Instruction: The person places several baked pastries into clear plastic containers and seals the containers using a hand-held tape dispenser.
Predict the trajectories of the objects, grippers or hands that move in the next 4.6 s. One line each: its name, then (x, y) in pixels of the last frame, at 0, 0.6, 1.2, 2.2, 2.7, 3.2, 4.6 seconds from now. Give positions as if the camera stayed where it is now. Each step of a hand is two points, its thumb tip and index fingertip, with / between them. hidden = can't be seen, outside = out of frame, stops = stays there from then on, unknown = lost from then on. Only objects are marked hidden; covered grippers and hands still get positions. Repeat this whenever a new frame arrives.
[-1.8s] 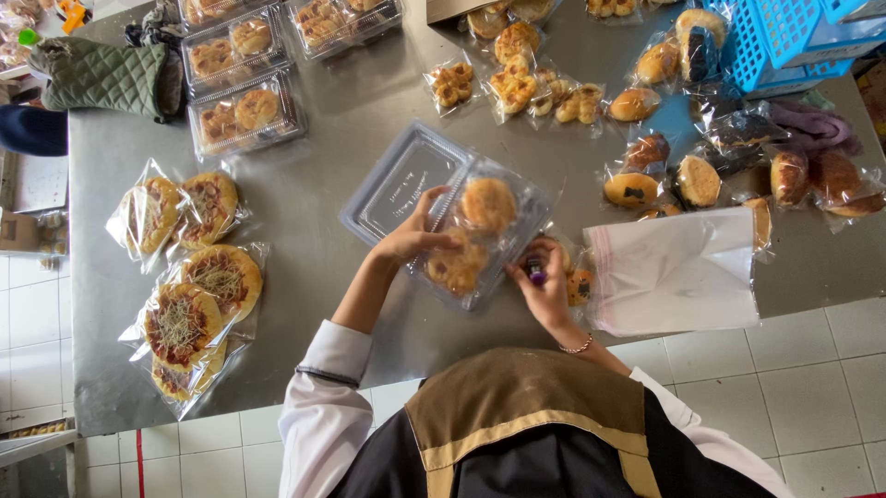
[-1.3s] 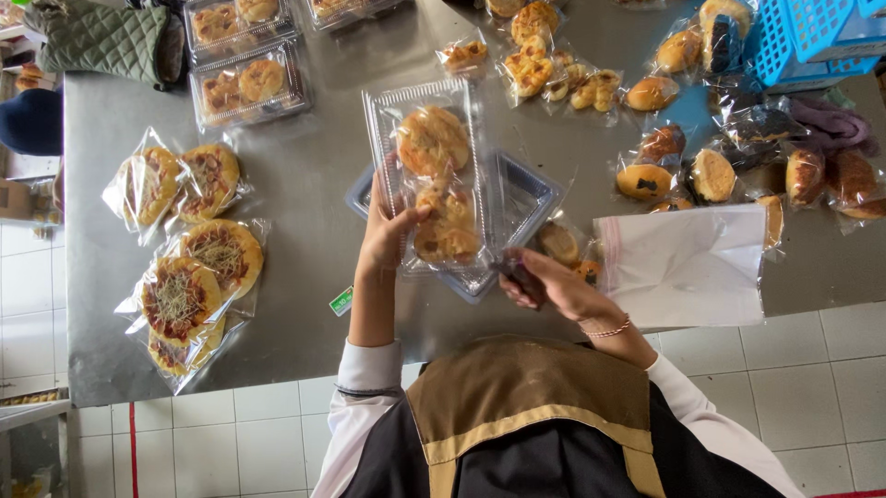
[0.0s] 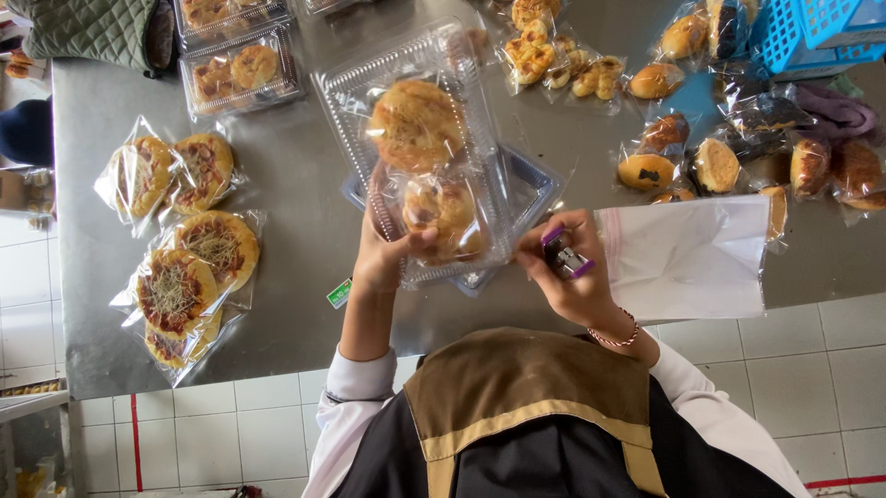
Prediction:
small purple stapler: (565, 256) (545, 241) (539, 254) (569, 258) (582, 221) (552, 218) (544, 220)
clear clamshell container with pastries: (419, 159) (399, 160) (416, 162) (469, 259) (466, 265) (463, 274) (472, 247)
left hand: (431, 235)/(394, 157) (419, 237)/(370, 160) (440, 239)/(379, 155) (456, 254)/(434, 178) (464, 253)/(440, 180) (496, 231)/(485, 223) (510, 203)/(504, 163)
right hand: (523, 255)/(550, 235) (557, 251)/(530, 229) (524, 271)/(524, 259) (518, 279)/(535, 246) (538, 225)/(539, 224) (527, 255)/(530, 229) (503, 233)/(517, 183)

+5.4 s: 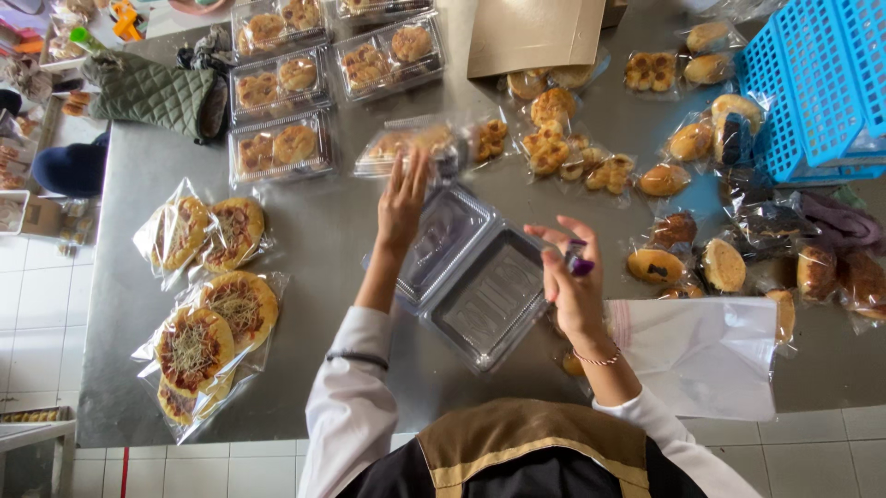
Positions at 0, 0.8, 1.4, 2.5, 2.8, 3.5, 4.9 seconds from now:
small purple stapler: (577, 260) (647, 263) (640, 158) (584, 288) (471, 273) (478, 264) (656, 200)
clear clamshell container with pastries: (413, 148) (386, 110) stops
clear clamshell container with dark base: (464, 274) (472, 256) (469, 231) (461, 245) stops
wrapped oval golden bun: hidden (572, 297) (572, 297) (437, 288) stops
wrapped golden bun with dark mark: (663, 180) (663, 180) (650, 155) (561, 266) (456, 283) (470, 271) (460, 282)
wrapped brown bun: (673, 228) (673, 228) (673, 228) (673, 228) (673, 228) (673, 228) (639, 201)
wrapped bun with pale and dark sides: (724, 266) (724, 266) (724, 266) (724, 266) (724, 266) (724, 266) (656, 188)
left hand: (397, 186)/(425, 155) (463, 241)/(436, 199) (459, 251)/(465, 211) (442, 292)/(422, 269) (432, 288)/(422, 266) (421, 292)/(423, 275) (467, 299)/(435, 263)
right hand: (551, 250)/(558, 220) (623, 253)/(641, 251) (630, 168)/(643, 140) (557, 288)/(575, 269) (457, 281)/(467, 261) (463, 286)/(480, 260) (633, 208)/(671, 188)

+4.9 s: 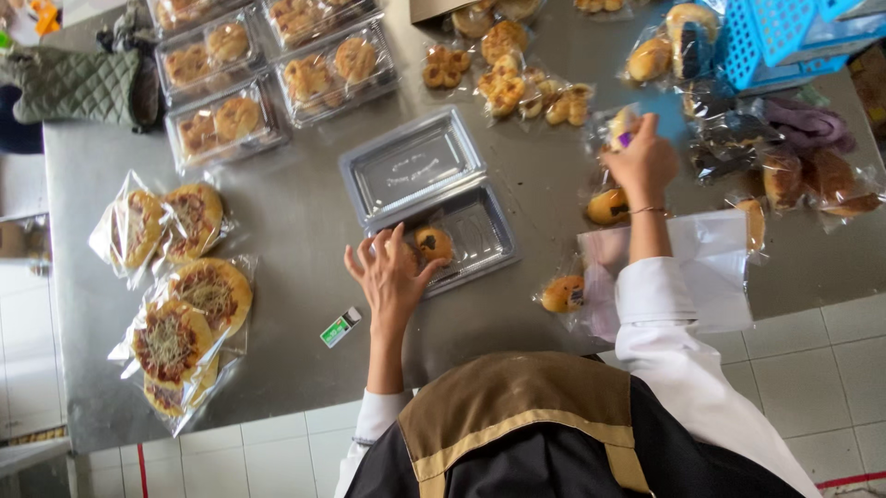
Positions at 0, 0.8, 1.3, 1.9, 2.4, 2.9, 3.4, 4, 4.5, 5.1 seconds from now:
small purple stapler: (624, 138) (463, 232) (492, 235) (472, 250) (536, 65) (502, 45) (443, 210) (486, 232) (492, 259) (493, 260)
clear clamshell container with dark base: (428, 205) (428, 205) (428, 205) (428, 205) (428, 205) (428, 205) (428, 205) (428, 205) (437, 217) (428, 225)
wrapped golden bun with dark mark: (432, 245) (434, 261) hidden hidden (420, 262) (420, 262) hidden hidden hidden hidden
wrapped brown bun: (606, 141) (449, 249) (450, 240) (447, 241) (446, 247) (446, 247) hidden hidden hidden hidden
wrapped bun with pale and dark sides: (623, 126) (457, 218) (479, 222) (473, 229) (475, 239) (475, 239) hidden hidden hidden hidden
wrapped flower-shaped pastry: (501, 89) (501, 89) (501, 89) (501, 89) (501, 89) (495, 84) (428, 247) (422, 266) stops
wrapped round golden pastry: (505, 43) (505, 43) (505, 43) (505, 43) (505, 43) (486, 49) (414, 209) (456, 223) (471, 249) (470, 253)
left hand: (440, 261)/(402, 228) (457, 274)/(418, 220) (456, 269)/(431, 228) (450, 268)/(431, 225) (369, 242)/(349, 229) (370, 243)/(354, 231) (448, 256)/(415, 205) (426, 240)/(400, 194) (374, 157)/(371, 151) (353, 167)/(346, 159)
right hand: (602, 150)/(638, 124) (445, 247)/(466, 206) (470, 243)/(484, 216) (471, 246)/(466, 225) (511, 69)/(538, 62) (490, 84)/(496, 42) (420, 219)/(424, 202) (464, 235)/(463, 199) (474, 269)/(459, 248) (478, 271)/(460, 248)

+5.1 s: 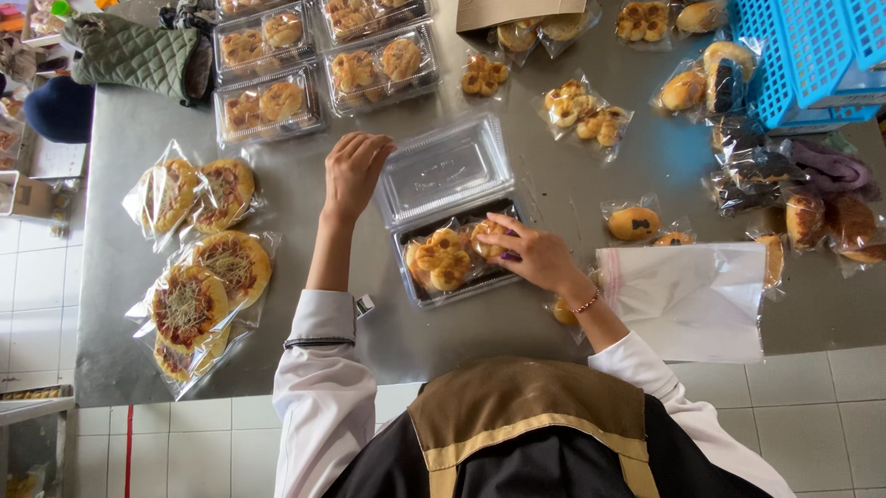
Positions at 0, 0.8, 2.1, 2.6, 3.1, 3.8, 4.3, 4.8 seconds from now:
small purple stapler: (509, 255) (497, 279) (555, 255) (571, 255) (546, 279) (576, 262) (579, 263) (546, 268)
clear clamshell container with dark base: (453, 210) (467, 258) (465, 199) (467, 205) (433, 198) (433, 192) (420, 197) (421, 198)
wrapped flower-shaped pastry: (439, 259) (443, 262) (474, 238) (480, 242) (455, 238) (458, 241) (446, 248) (445, 248)
wrapped round golden pastry: (490, 239) (495, 243) (465, 162) (465, 170) (422, 163) (420, 161) (400, 166) (407, 164)
left hand: (389, 148)/(384, 140) (453, 256)/(440, 208) (452, 225)/(449, 185) (476, 242)/(458, 199) (449, 238)/(418, 193) (446, 251)/(410, 192) (447, 260)/(421, 208) (445, 257)/(413, 202)
right hand: (493, 263)/(479, 239) (473, 280)/(474, 254) (515, 260)/(538, 232) (539, 249)/(557, 223) (570, 254)/(534, 260) (535, 261)/(555, 246) (539, 266)/(556, 246) (557, 277)/(534, 264)

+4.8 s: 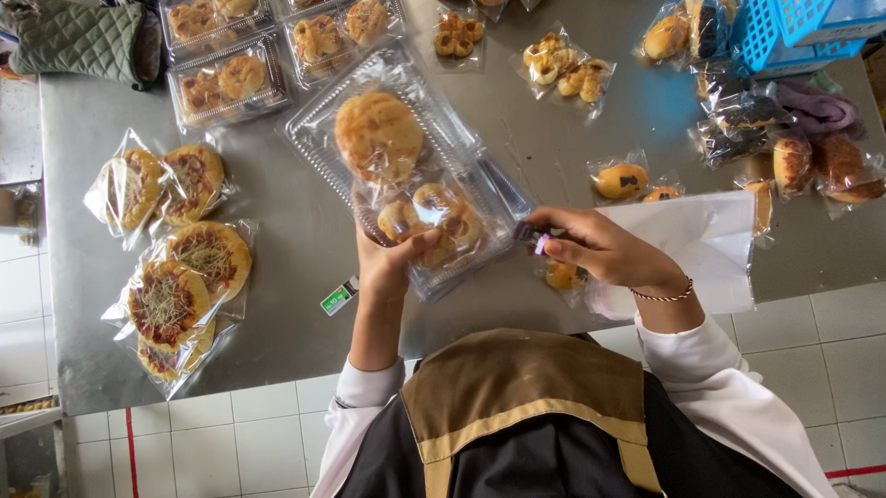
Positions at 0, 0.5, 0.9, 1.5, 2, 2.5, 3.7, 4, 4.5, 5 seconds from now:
small purple stapler: (537, 238) (548, 237) (557, 235) (595, 234) (591, 248) (584, 212) (592, 182) (580, 203) (576, 204) (553, 177)
clear clamshell container with dark base: (399, 173) (411, 167) (416, 165) (482, 261) (466, 284) (457, 288) (465, 280) (463, 274) (464, 276) (455, 249)
wrapped flower-shaped pastry: (431, 224) (442, 223) (449, 223) (503, 308) (465, 340) (440, 353) (448, 336) (440, 329) (441, 328) (436, 296)
wrapped round golden pastry: (378, 136) (393, 130) (398, 126) (492, 252) (473, 264) (472, 271) (483, 254) (482, 252) (479, 251) (479, 217)
left hand: (430, 234)/(392, 178) (447, 232)/(380, 164) (449, 237)/(392, 164) (454, 262)/(438, 176) (440, 245)/(448, 199) (444, 240)/(457, 194) (465, 220)/(473, 181) (470, 221)/(476, 183) (471, 220)/(479, 182) (441, 174)/(433, 145)
right hand: (549, 247)/(524, 235) (530, 250)/(526, 238) (557, 232)/(542, 223) (555, 221)/(566, 212) (550, 254)/(561, 232) (596, 230)/(561, 214) (579, 206)/(590, 192) (573, 221)/(566, 211) (547, 229)/(562, 211) (521, 194)/(512, 171)

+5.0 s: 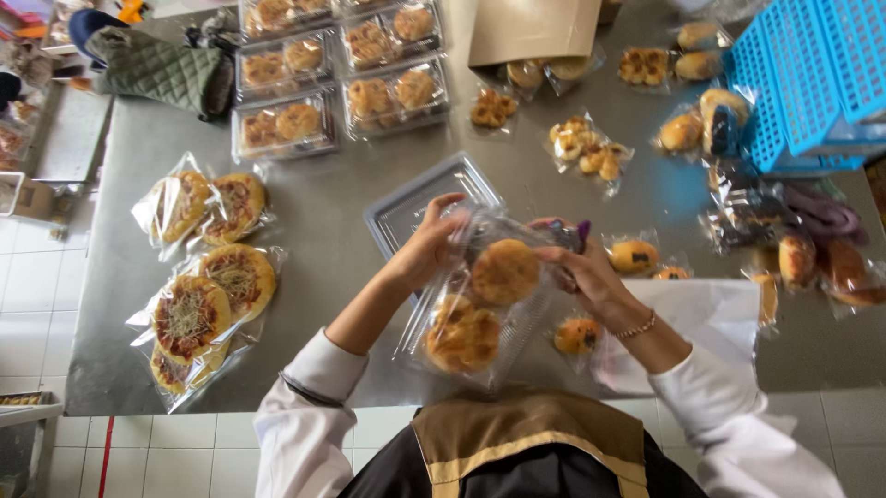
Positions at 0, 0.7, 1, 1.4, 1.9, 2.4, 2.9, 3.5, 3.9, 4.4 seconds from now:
small purple stapler: (570, 243) (536, 224) (588, 260) (633, 184) (655, 134) (580, 238) (558, 352) (468, 252) (557, 235) (727, 217)
clear clamshell container with dark base: (479, 297) (270, 32) (249, 17) outside outside stops
clear clamshell container with dark base: (450, 228) (450, 228) (450, 228) (450, 228) (441, 235) (462, 224) (477, 226) stops
wrapped flower-shaped pastry: (461, 336) (241, 37) (222, 19) outside outside stops
wrapped round golden pastry: (504, 271) (302, 41) (273, 18) outside outside stops
wrapped oval golden bun: (680, 131) (680, 131) (680, 131) (680, 131) (674, 123) (552, 210) (459, 270) (429, 277) (438, 264) (451, 255)
wrapped bun with chocolate spots: (576, 335) (576, 335) (576, 335) (576, 335) (576, 335) (576, 335) (550, 342) (456, 271) (465, 265) (476, 259)
wrapped dark chocolate bun: (755, 205) (755, 205) (755, 205) (755, 205) (755, 205) (755, 205) (755, 205) (755, 205) (755, 205) (732, 207)
left hand: (470, 229)/(464, 203) (271, 48)/(275, 60) (236, 12)/(235, 46) (284, 45)/(266, 48) (401, 281)/(370, 251) (414, 251)/(390, 216) (472, 273)/(464, 255) (448, 280)/(437, 256) (475, 284)/(469, 250) (484, 274)/(472, 235)
right hand: (540, 255)/(533, 234) (539, 208)/(509, 213) (601, 239)/(567, 248) (604, 185)/(613, 187) (643, 137)/(676, 121) (547, 232)/(560, 209) (560, 374)/(545, 330) (454, 252)/(476, 244) (544, 222)/(564, 226) (692, 212)/(737, 190)

